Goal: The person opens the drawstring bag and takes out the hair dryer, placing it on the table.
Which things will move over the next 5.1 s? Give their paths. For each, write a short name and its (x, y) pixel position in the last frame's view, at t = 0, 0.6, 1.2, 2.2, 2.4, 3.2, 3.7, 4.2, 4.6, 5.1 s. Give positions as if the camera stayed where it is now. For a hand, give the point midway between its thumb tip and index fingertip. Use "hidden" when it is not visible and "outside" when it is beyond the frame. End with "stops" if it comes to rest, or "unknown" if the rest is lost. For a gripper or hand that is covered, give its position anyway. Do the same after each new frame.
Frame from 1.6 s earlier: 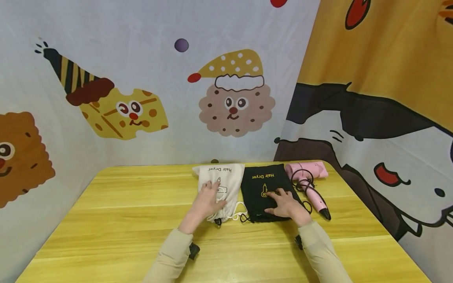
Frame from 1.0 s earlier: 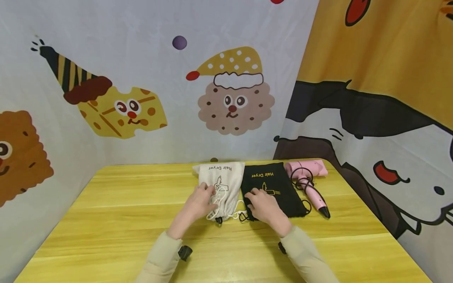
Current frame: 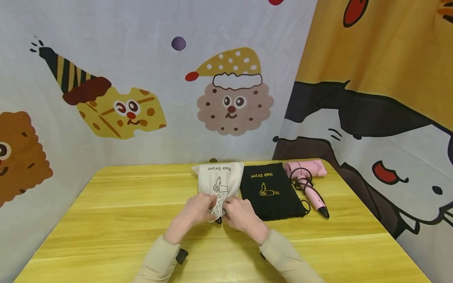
left hand: (214, 215) (213, 214) (212, 211) (208, 209) (207, 210) (206, 212) (215, 211) (210, 203) (208, 202) (207, 201)
right hand: (224, 214) (226, 213) (228, 211) (237, 209) (239, 209) (240, 211) (234, 209) (239, 202) stops

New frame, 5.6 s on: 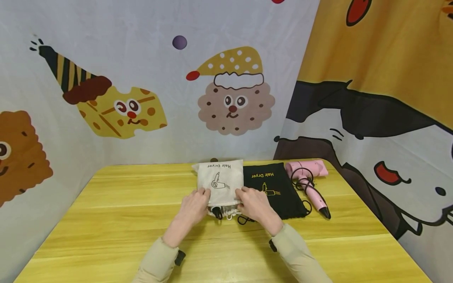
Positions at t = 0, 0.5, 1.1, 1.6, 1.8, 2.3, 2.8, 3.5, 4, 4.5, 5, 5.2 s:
left hand: (206, 204) (207, 207) (204, 207) (203, 207) (202, 207) (200, 208) (198, 208) (200, 207) (198, 209) (194, 209) (196, 209) (198, 208)
right hand: (243, 203) (241, 204) (243, 203) (244, 203) (246, 202) (248, 202) (252, 202) (252, 203) (253, 203) (253, 204) (247, 206) (233, 207)

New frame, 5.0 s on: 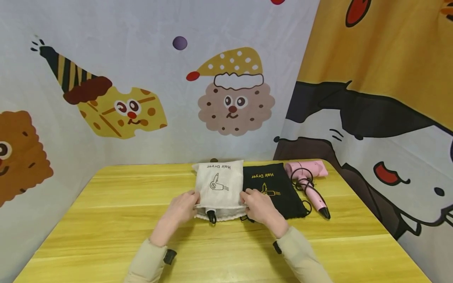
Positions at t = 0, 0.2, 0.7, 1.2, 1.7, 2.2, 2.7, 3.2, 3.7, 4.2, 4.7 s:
beige drawstring bag: (219, 189) (219, 189) (219, 187) (218, 188) (217, 188) (215, 191) (213, 191) (213, 193) (212, 196) stops
white hair dryer with black cord: (211, 213) (211, 213) (211, 213) (213, 195) hidden hidden hidden hidden hidden hidden (185, 214)
left hand: (196, 209) (198, 208) (202, 204) (221, 209) (208, 208) (199, 208) (199, 209) (193, 208) (188, 204) stops
right hand: (247, 206) (233, 207) (220, 198) (219, 186) (212, 190) (210, 195) (240, 176) (245, 173) (246, 185) (250, 189) (253, 189)

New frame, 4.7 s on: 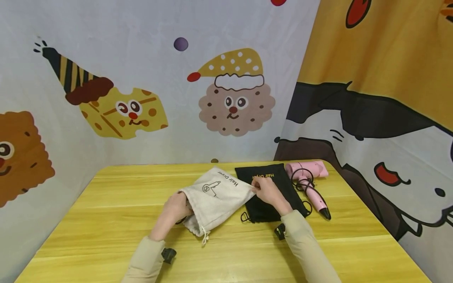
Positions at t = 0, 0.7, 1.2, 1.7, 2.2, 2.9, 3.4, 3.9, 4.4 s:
white hair dryer with black cord: (185, 214) (188, 207) (188, 207) hidden hidden hidden hidden (187, 204) (186, 203)
right hand: (253, 189) (258, 191) (249, 182) (214, 170) (217, 172) (221, 170) (225, 170) (232, 169) (234, 170)

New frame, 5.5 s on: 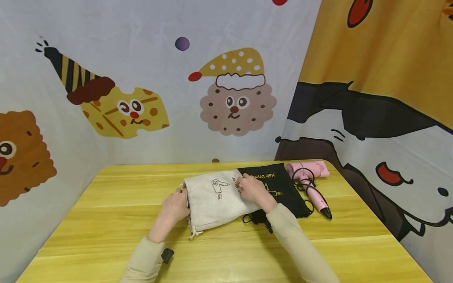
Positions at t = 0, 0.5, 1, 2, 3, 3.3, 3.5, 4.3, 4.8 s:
left hand: (187, 202) (188, 201) (188, 203) (186, 203) (189, 201) (186, 201) (185, 201) (175, 206) (175, 204)
right hand: (238, 187) (249, 206) (253, 209) (256, 207) (243, 208) (243, 209) (243, 209) (243, 209) (236, 191)

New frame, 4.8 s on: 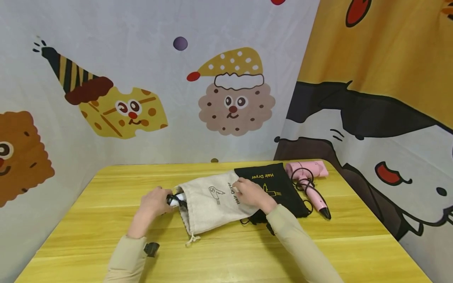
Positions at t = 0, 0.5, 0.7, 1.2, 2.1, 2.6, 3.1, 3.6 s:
white hair dryer with black cord: (178, 200) (179, 197) (179, 197) (179, 198) (175, 203) (174, 204) (172, 204) (169, 204)
left hand: (174, 204) (174, 201) (174, 203) (173, 205) (162, 216) (158, 220) (155, 222) (152, 224)

